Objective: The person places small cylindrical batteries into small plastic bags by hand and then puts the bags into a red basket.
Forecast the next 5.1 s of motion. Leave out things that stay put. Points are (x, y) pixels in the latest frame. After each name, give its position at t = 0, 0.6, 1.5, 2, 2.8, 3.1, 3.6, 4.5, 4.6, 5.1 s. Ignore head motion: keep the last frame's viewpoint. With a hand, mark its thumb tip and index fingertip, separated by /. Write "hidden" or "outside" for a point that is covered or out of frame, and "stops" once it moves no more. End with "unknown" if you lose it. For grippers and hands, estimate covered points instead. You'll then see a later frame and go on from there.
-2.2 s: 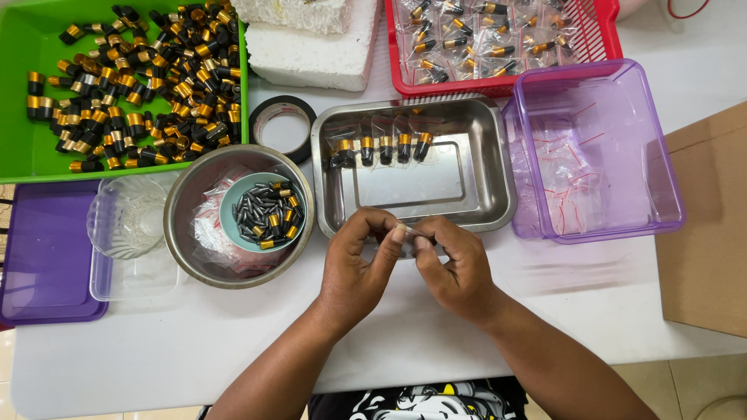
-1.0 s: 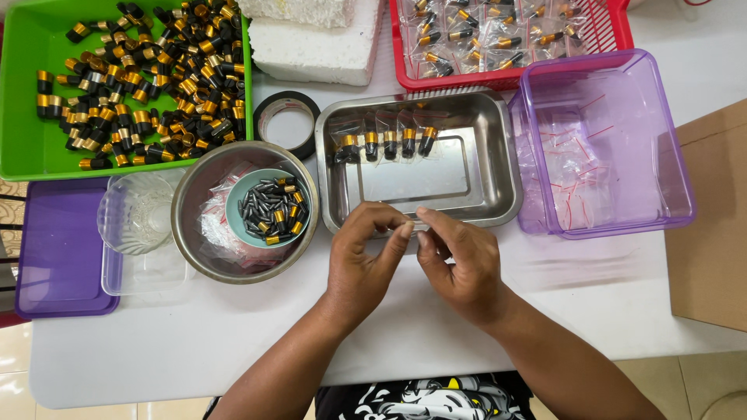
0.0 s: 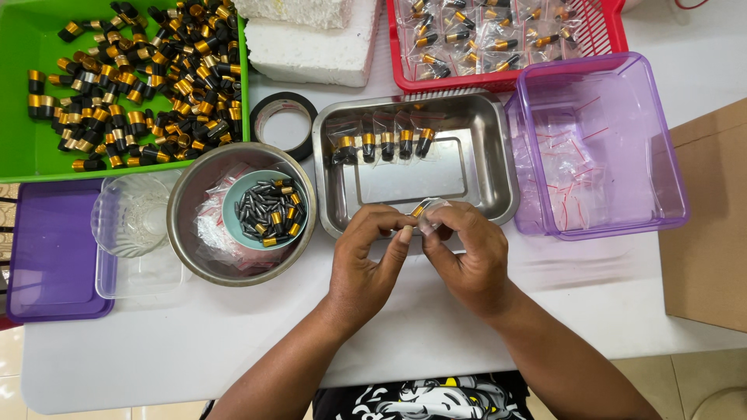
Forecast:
small clear bag containing a battery: (425, 212) (429, 219) (506, 139) (453, 17) hidden hidden hidden hidden hidden hidden
left hand: (407, 226)/(413, 223) (418, 239)/(419, 212) (411, 234)/(416, 217) (401, 229)/(406, 214) (396, 224)/(400, 210) (395, 226)/(400, 210) (398, 226)/(403, 212) (416, 235)/(414, 239) (416, 236)/(414, 239) (403, 226)/(405, 233)
right hand: (425, 223)/(425, 217) (432, 227)/(431, 224) (516, 154)/(521, 138) (455, 11)/(450, 11) (428, 11)/(426, 9) (446, 16)/(445, 19) (426, 37)/(423, 34) (417, 217)/(418, 215) (410, 225)/(416, 226) (400, 258)/(404, 260)

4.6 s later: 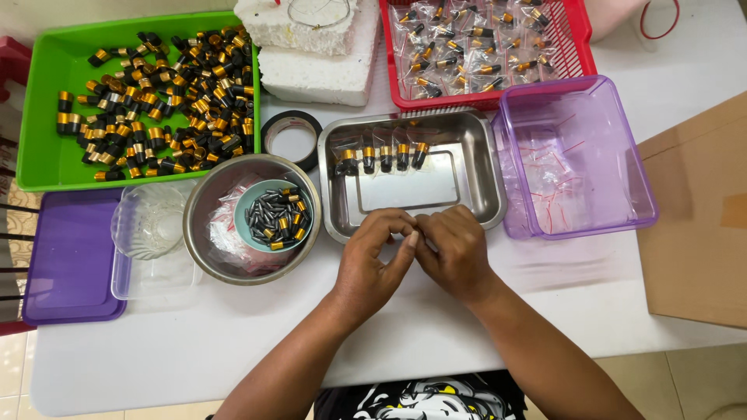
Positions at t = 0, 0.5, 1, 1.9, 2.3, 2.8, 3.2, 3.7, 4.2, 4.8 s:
translucent purple plastic container: (571, 157) (571, 157) (571, 157) (571, 157) (571, 157) (571, 157) (571, 157) (571, 157) (622, 151) (623, 151)
black and gold cylindrical battery: hidden hidden hidden hidden (265, 196) (277, 204) (269, 229) (269, 249) (278, 247) (275, 246)
left hand: (415, 234)/(413, 237) (403, 226)/(404, 233) (297, 221)/(291, 225) (285, 218)/(279, 207) (268, 200)/(263, 181) (273, 209)/(278, 189) (278, 217)/(281, 212) (281, 220)/(294, 237) (298, 226)/(298, 237) (293, 224)/(296, 235)
right hand: (409, 226)/(414, 228) (400, 256)/(404, 258) (393, 267)/(396, 268) (392, 261)/(390, 264) (391, 266)/(390, 268) (388, 266)/(388, 265) (389, 264)/(388, 265) (407, 262)/(404, 259) (555, 185)/(548, 185) (546, 184)/(563, 175)

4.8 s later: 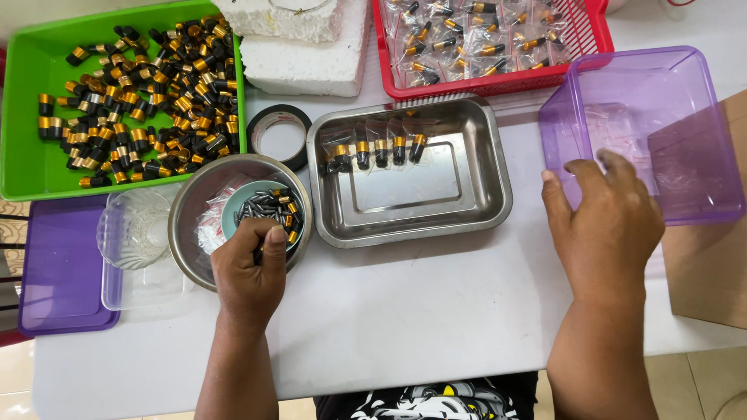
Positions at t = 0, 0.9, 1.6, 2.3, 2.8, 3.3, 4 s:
translucent purple plastic container: (640, 138) (578, 148) stops
black and gold cylindrical battery: (258, 254) (258, 253) (261, 254) (261, 255) (266, 246) (271, 236) hidden
small clear zip bag with red strip: hidden hidden hidden (541, 138) (615, 85) (626, 112) (360, 233)
left hand: (275, 231)/(281, 241) (274, 233)/(279, 240) (278, 236)/(282, 242) (281, 233)/(284, 242) (249, 235)/(264, 226) (270, 248)/(284, 224) (353, 246)/(344, 220)
right hand: (552, 176)/(571, 166) (524, 190)/(561, 141) (542, 178)/(539, 175) (572, 151)/(551, 133) (642, 84)/(636, 95) (639, 107)/(644, 116) (377, 235)/(381, 237)

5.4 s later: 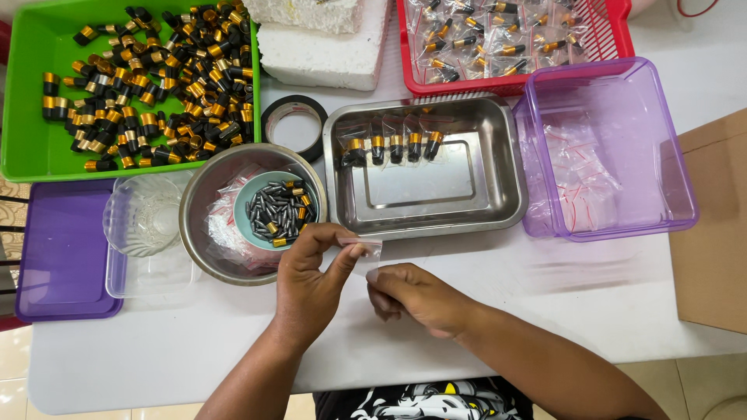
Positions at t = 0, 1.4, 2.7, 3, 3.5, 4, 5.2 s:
black and gold cylindrical battery: hidden hidden hidden hidden (412, 255) (400, 288) (387, 251)
small clear zip bag with red strip: (361, 249) (387, 246) (359, 252) (350, 249) (351, 249) stops
left hand: (357, 245)/(348, 245) (388, 250)/(389, 240) (380, 261)/(364, 234) (366, 252)/(357, 227) (369, 255)/(358, 229) stops
right hand: (368, 276)/(380, 307) (391, 252)/(390, 262) (431, 241)/(422, 217) (416, 246)/(398, 216) (414, 274)/(386, 239) (380, 294)/(371, 276) (394, 258)/(390, 243)

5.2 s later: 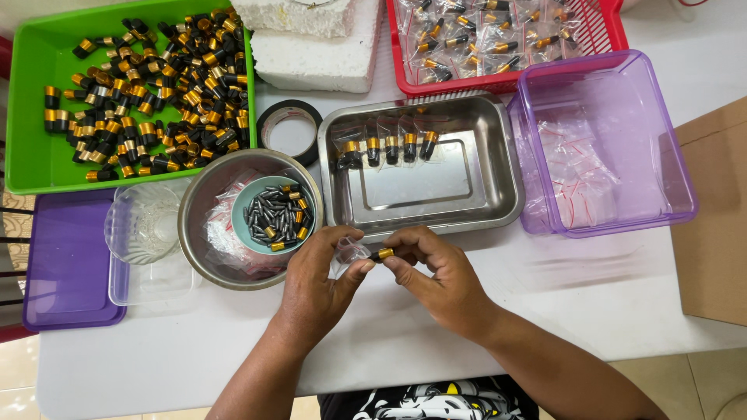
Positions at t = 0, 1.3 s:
black and gold cylindrical battery: (382, 253) (404, 243)
small clear zip bag with red strip: (351, 252) (374, 254)
left hand: (369, 260)/(356, 236) (379, 254)/(373, 254)
right hand: (389, 259)/(385, 245) (421, 255)/(415, 237)

